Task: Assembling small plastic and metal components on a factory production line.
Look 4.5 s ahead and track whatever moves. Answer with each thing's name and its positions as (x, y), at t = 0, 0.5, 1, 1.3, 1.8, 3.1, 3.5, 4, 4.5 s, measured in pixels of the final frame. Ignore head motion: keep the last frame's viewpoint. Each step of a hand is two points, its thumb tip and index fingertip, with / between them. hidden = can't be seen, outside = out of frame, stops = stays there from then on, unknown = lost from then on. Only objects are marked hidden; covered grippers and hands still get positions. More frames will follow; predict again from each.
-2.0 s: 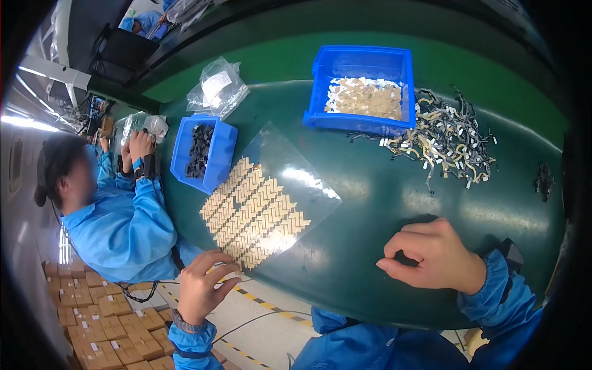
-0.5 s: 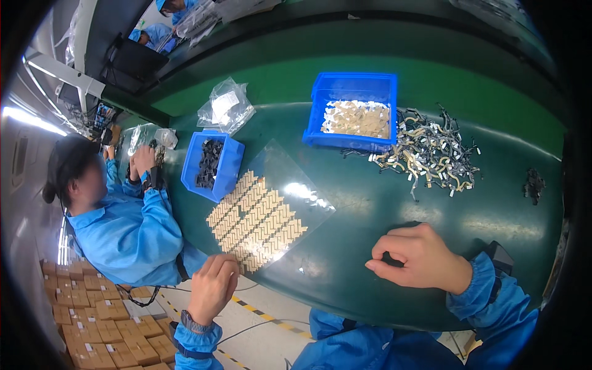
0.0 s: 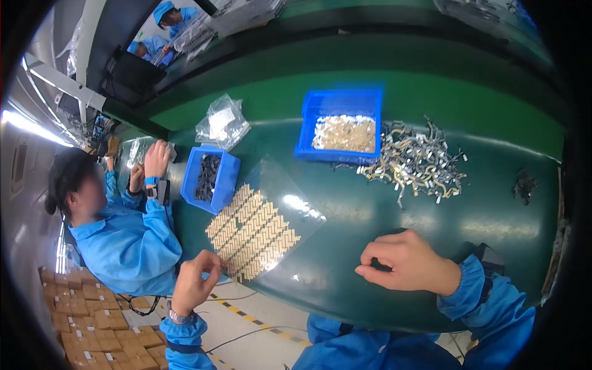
small tan adhesive strip: (222, 267) (320, 254) (453, 207) (447, 219) (435, 226) (441, 211) (442, 215) stops
left hand: (219, 270)/(216, 266) (439, 198)/(436, 192) (440, 219)/(450, 211) (439, 221)/(440, 208) (436, 224)/(436, 222) (434, 215)/(435, 210) (435, 220)/(437, 214) stops
right hand: (362, 270)/(372, 265) (466, 197)/(423, 212) (455, 218)/(448, 224) (447, 225)/(446, 225) (442, 231)/(446, 222) (445, 223)/(447, 209) stops

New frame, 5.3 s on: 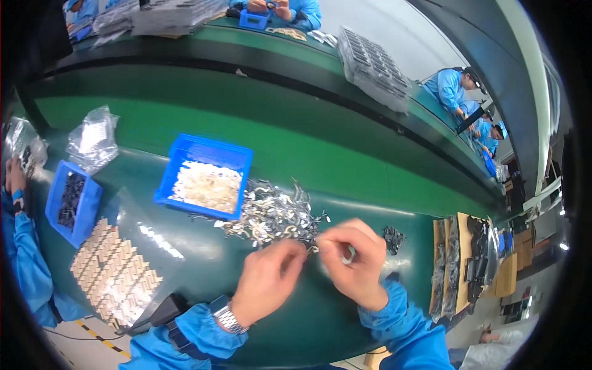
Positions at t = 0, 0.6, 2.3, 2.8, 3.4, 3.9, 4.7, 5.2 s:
small tan adhesive strip: hidden hidden (307, 271) (313, 282) (315, 284) (313, 288) (311, 280) (310, 268)
left hand: (300, 259)/(299, 256) (305, 258)/(309, 251) (301, 276)/(300, 266) (313, 286)/(310, 275) (310, 286)/(311, 278) (310, 289)/(310, 281) (306, 283)/(304, 278) (206, 179)/(205, 179)
right hand: (314, 242)/(316, 238) (243, 188)/(242, 186) (314, 275)/(315, 271) (314, 283)/(319, 277) (317, 281)/(324, 275) (314, 286)/(321, 278) (315, 279)/(321, 274) (311, 272)/(315, 270)

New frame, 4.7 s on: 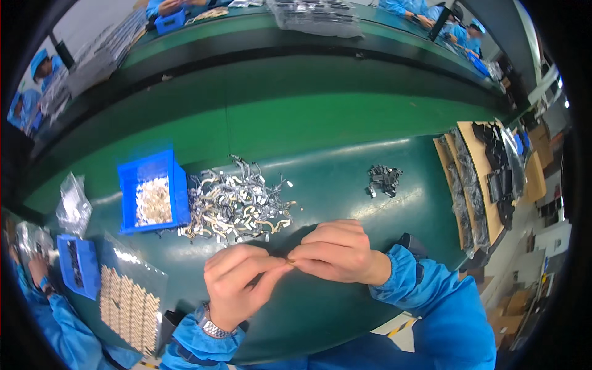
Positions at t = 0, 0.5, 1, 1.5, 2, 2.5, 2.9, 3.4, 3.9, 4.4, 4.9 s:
small tan adhesive strip: (290, 262) (286, 249) (288, 247) (288, 246) (284, 244) (284, 245) (296, 241) (300, 246) (296, 252) (293, 258) (292, 260)
left hand: (288, 267)/(281, 263) (147, 201)/(145, 202) (116, 300)/(113, 296) (91, 275)/(87, 269) (89, 272)/(84, 265) (50, 251)/(50, 253) (271, 301)/(266, 293) (281, 263)/(281, 255) stops
right hand: (297, 259)/(298, 254) (290, 253)/(293, 249) (292, 248)/(294, 244) (291, 250)/(294, 246) (288, 248)/(290, 243) (289, 251)/(291, 246) (298, 246)/(303, 242) (301, 255)/(306, 252) (295, 261)/(306, 254) (296, 268)/(309, 264) (297, 268)/(310, 265)

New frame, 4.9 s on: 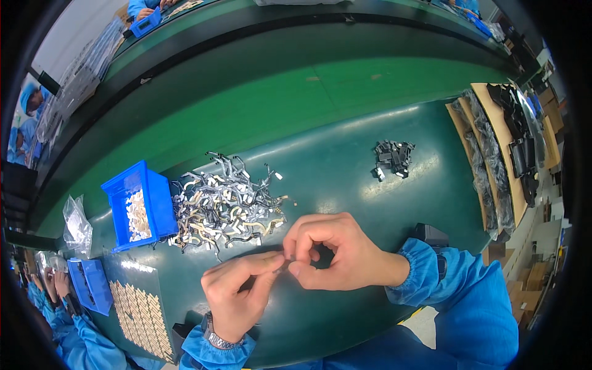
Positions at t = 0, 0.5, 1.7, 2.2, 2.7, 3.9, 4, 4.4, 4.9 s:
right hand: (293, 271)/(308, 266) (294, 271)/(310, 267) (294, 270)/(311, 266) (294, 271)/(312, 266) (295, 272)/(313, 266) (293, 284)/(284, 270) (293, 282)/(284, 269) (294, 284)/(289, 274) (292, 272)/(290, 263)

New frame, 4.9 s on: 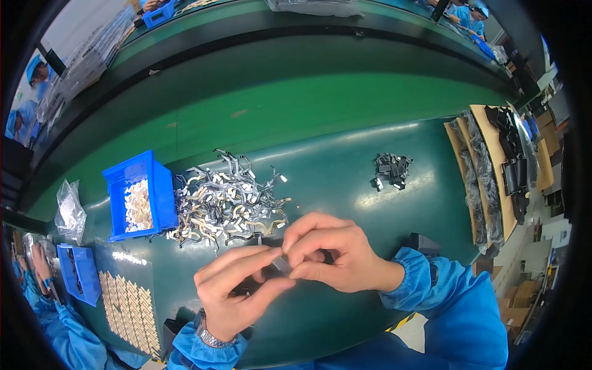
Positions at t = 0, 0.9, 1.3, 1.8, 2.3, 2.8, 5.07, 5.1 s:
small black plastic part: (282, 265) (290, 270) (290, 279) (286, 267) (308, 248) hidden hidden hidden
left hand: (287, 276)/(277, 250) (291, 284)/(285, 264) (287, 289)/(281, 273) (287, 272)/(276, 265) (298, 258)/(293, 253) (296, 259)/(293, 251) (168, 360)/(161, 353) (167, 360)/(161, 353)
right hand: (292, 272)/(290, 263) (294, 282)/(297, 277) (296, 272)/(286, 272) (293, 272)/(291, 259) (320, 244)/(311, 229) (405, 145)/(406, 140) (301, 234)/(303, 231) (300, 236)/(302, 233)

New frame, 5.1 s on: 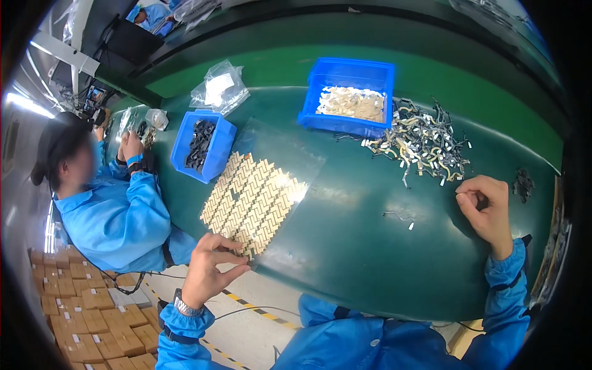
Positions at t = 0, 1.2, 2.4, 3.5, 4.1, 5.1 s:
small tan adhesive strip: hidden (247, 261) (247, 236) (458, 206) (454, 203) (455, 201)
left hand: (246, 268)/(246, 259) (245, 275)/(244, 265) (242, 237)/(244, 235) (450, 215)/(453, 203) (447, 204)/(448, 196) (449, 201)/(450, 198)
right hand: (462, 197)/(464, 195) (278, 294)/(262, 273) (307, 275)/(312, 261) (459, 206)/(461, 201) stops

